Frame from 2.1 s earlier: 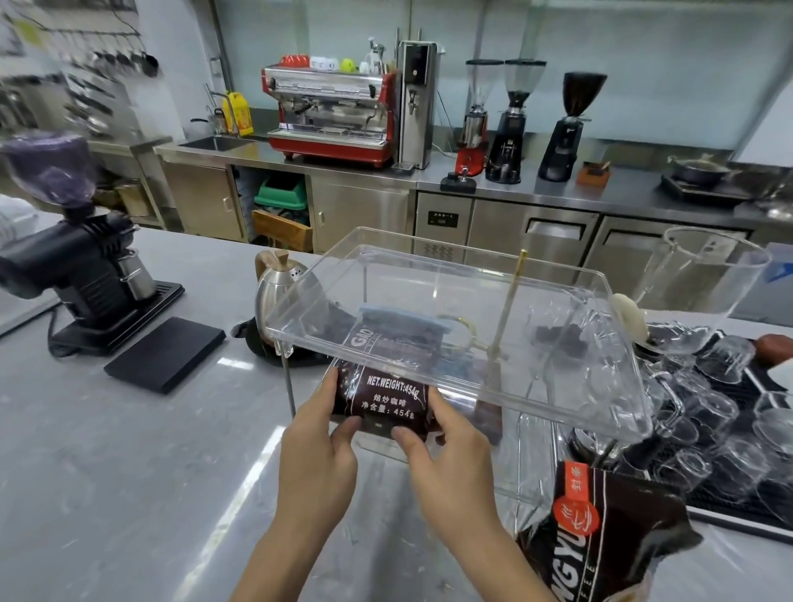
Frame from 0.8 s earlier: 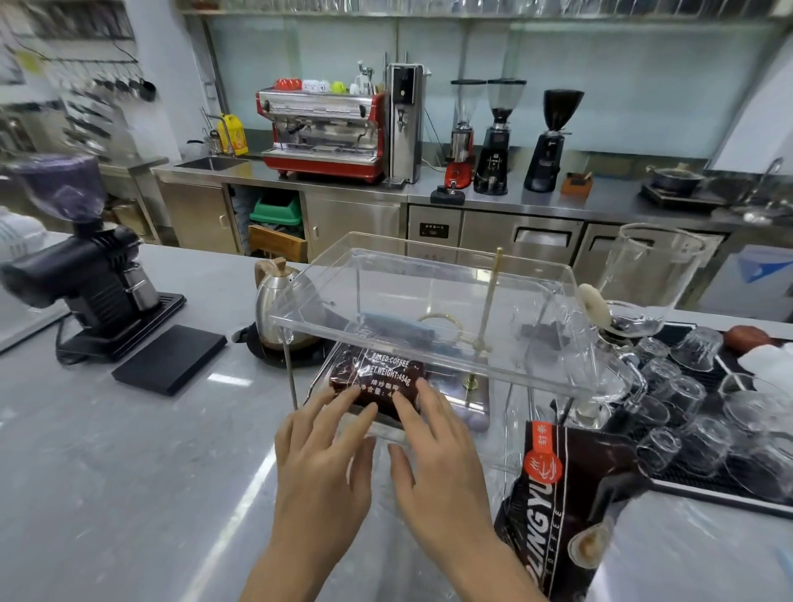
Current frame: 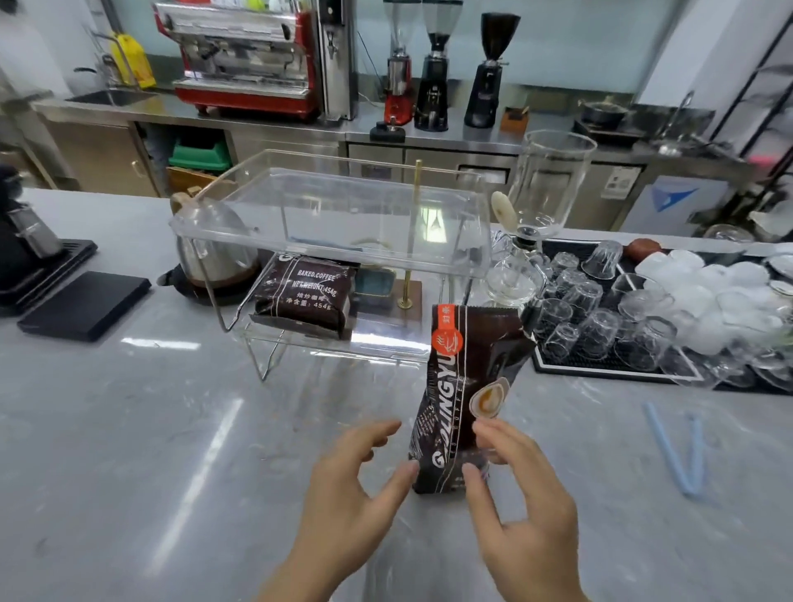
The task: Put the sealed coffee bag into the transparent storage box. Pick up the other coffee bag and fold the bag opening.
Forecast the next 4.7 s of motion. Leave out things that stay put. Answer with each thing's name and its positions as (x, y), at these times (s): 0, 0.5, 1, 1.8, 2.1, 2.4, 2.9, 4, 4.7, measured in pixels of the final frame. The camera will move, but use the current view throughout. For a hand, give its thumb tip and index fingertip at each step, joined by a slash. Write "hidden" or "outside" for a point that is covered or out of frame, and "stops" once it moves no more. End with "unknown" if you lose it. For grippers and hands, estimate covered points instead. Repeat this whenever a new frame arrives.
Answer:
dark brown coffee bag: (465, 395) (467, 392) (473, 399) (492, 425) (500, 433) (518, 443) (554, 425) (601, 411) (602, 401)
left hand: (415, 468)/(404, 425) (469, 483)/(428, 390) (461, 461)/(440, 393) (481, 459)/(469, 415) (487, 450)/(480, 421) (505, 448)/(500, 430) (545, 407)/(541, 413) (576, 400)/(587, 403) (576, 389)/(590, 395)
right hand: (469, 468)/(471, 427) (465, 481)/(498, 397) (465, 468)/(481, 400) (485, 457)/(497, 419) (508, 443)/(515, 415) (527, 439)/(528, 422) (568, 408)/(561, 402) (609, 401)/(588, 393) (605, 386)/(603, 381)

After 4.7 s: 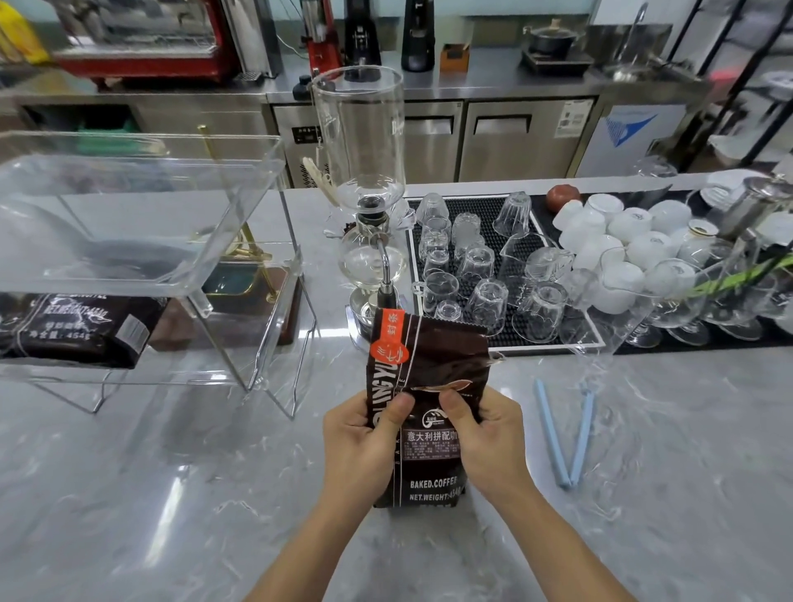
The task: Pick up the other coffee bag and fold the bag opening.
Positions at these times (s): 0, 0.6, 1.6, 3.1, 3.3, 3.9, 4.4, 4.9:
dark brown coffee bag: (425, 410) (427, 428) (429, 435) (429, 471) (427, 482) (426, 463) (428, 459) (428, 484)
left hand: (406, 395)/(416, 403) (406, 405)/(415, 410) (419, 406)/(420, 394) (415, 433)/(417, 406) (412, 429)/(410, 414) (406, 407)/(417, 391) (398, 398)/(416, 385) (364, 416)/(409, 406)
right hand: (439, 386)/(431, 384) (442, 397)/(430, 395) (442, 406)/(432, 393) (468, 454)/(458, 419) (455, 435)/(460, 434) (467, 414)/(458, 395) (466, 408)/(454, 389) (475, 418)/(468, 409)

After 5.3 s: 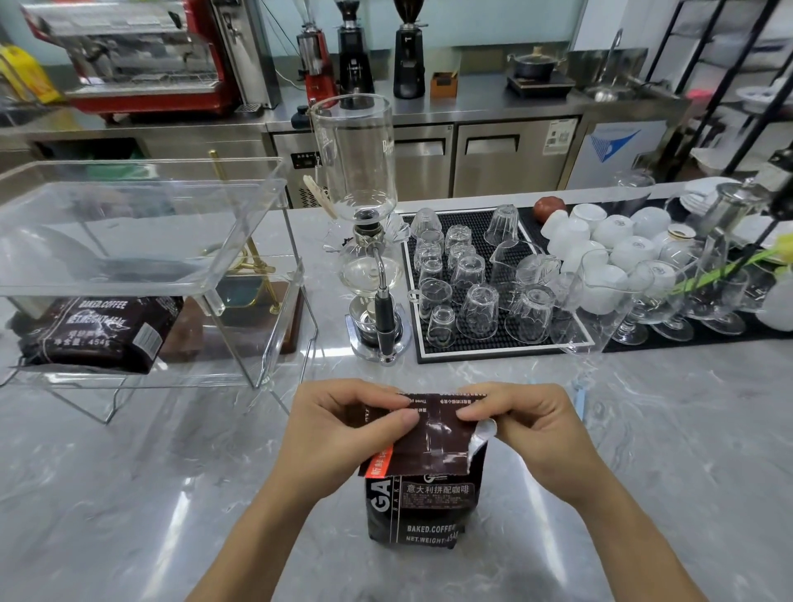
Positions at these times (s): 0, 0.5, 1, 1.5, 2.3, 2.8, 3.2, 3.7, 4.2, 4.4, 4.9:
light blue sealing clip: (579, 403) (579, 403) (579, 403) (579, 403) (579, 403) (579, 403) (579, 403) (579, 403) (579, 403) (552, 419) (547, 422)
left hand: (412, 414)/(407, 403) (416, 415)/(395, 396) (411, 413)/(409, 404) (420, 408)/(418, 406) (388, 395)/(404, 411) (377, 395)/(387, 408) (385, 394)/(399, 413) (379, 404)/(400, 409) (366, 415)/(379, 409) stops
right hand: (471, 418)/(460, 410) (461, 411)/(443, 396) (457, 412)/(446, 412) (435, 400)/(433, 403) (486, 393)/(442, 411) (478, 392)/(455, 417) (479, 390)/(453, 417) (500, 397)/(455, 406) (548, 436)/(547, 421) (540, 455)/(559, 438) (563, 461)/(564, 458)

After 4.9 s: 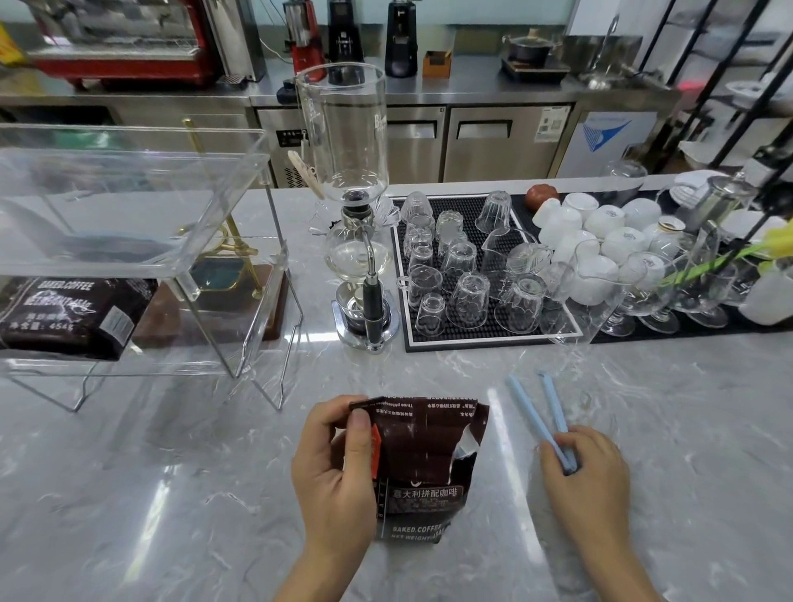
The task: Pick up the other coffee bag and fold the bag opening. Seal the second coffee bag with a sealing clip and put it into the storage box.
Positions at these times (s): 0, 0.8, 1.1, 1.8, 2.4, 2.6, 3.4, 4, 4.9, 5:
dark brown coffee bag: (424, 467) (415, 472) (413, 474) (413, 475) (413, 476) (413, 478) stops
light blue sealing clip: (548, 422) (427, 406) hidden hidden (421, 447) (423, 450) hidden (412, 464) (384, 453) (378, 455)
left hand: (357, 410)/(369, 400) (359, 414)/(369, 413) (354, 417)/(369, 412) (352, 420)/(366, 413) (363, 426)/(380, 415) (363, 430)/(378, 416) (360, 432)/(374, 416) (381, 443)/(388, 429) (366, 435)/(365, 404) (366, 433)/(365, 409)
right hand: (549, 451)/(550, 449) (483, 416)/(474, 397) (477, 417)/(468, 392) (477, 431)/(470, 389) (460, 438)/(455, 393) (460, 444)/(455, 401) (473, 446)/(466, 396) (461, 445)/(457, 389) (453, 438)/(470, 410) (457, 440)/(469, 410)

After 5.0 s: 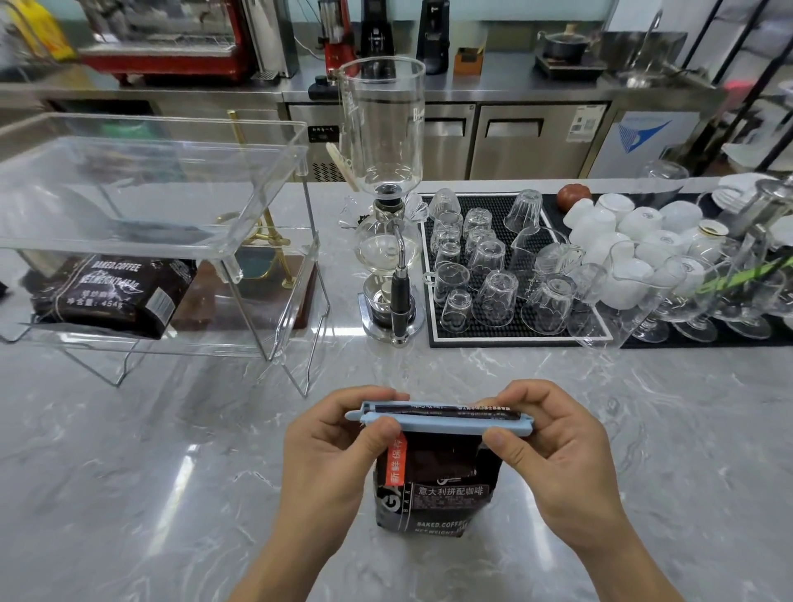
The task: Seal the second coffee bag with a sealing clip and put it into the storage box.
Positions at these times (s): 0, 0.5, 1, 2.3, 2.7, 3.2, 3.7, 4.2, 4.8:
light blue sealing clip: (441, 420) (442, 422) (446, 423) (439, 427) (440, 425) (442, 418) (443, 416) (446, 398) (439, 389)
left hand: (395, 420)/(394, 396) (396, 426)/(395, 399) (398, 415)/(401, 399) (434, 438)/(423, 415) (424, 450)/(417, 422) (406, 437)/(418, 438) (399, 461)/(402, 422) (396, 534)/(378, 476) (400, 533)/(371, 467)
right hand: (485, 433)/(498, 403) (490, 435)/(500, 407) (491, 434)/(497, 406) (457, 434)/(478, 400) (460, 449)/(462, 437) (474, 438)/(463, 418) (475, 455)/(468, 420) (465, 519)/(480, 474) (434, 541)/(474, 469)

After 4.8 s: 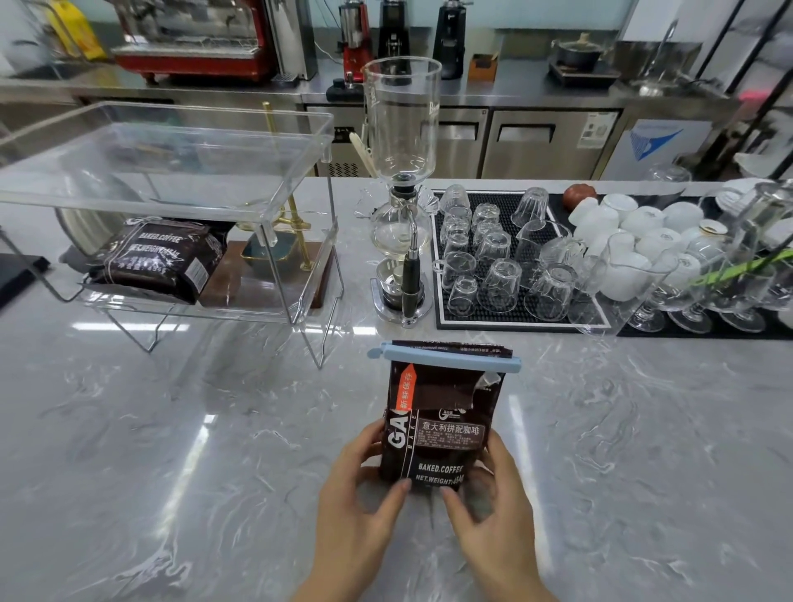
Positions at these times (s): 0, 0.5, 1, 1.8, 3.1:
dark brown coffee bag: (440, 416) (362, 383) (242, 374) (199, 325) (227, 248)
light blue sealing clip: (445, 357) (353, 307) (225, 280) (186, 221) (219, 189)
left hand: (405, 484)/(381, 422) (346, 479)/(305, 404) (236, 498)/(166, 388) (174, 435)/(116, 328) (213, 309)/(194, 264)
right hand: (436, 495)/(474, 427) (379, 480)/(409, 399) (279, 489)/(288, 381) (222, 437)/(244, 340) (223, 292)/(244, 228)

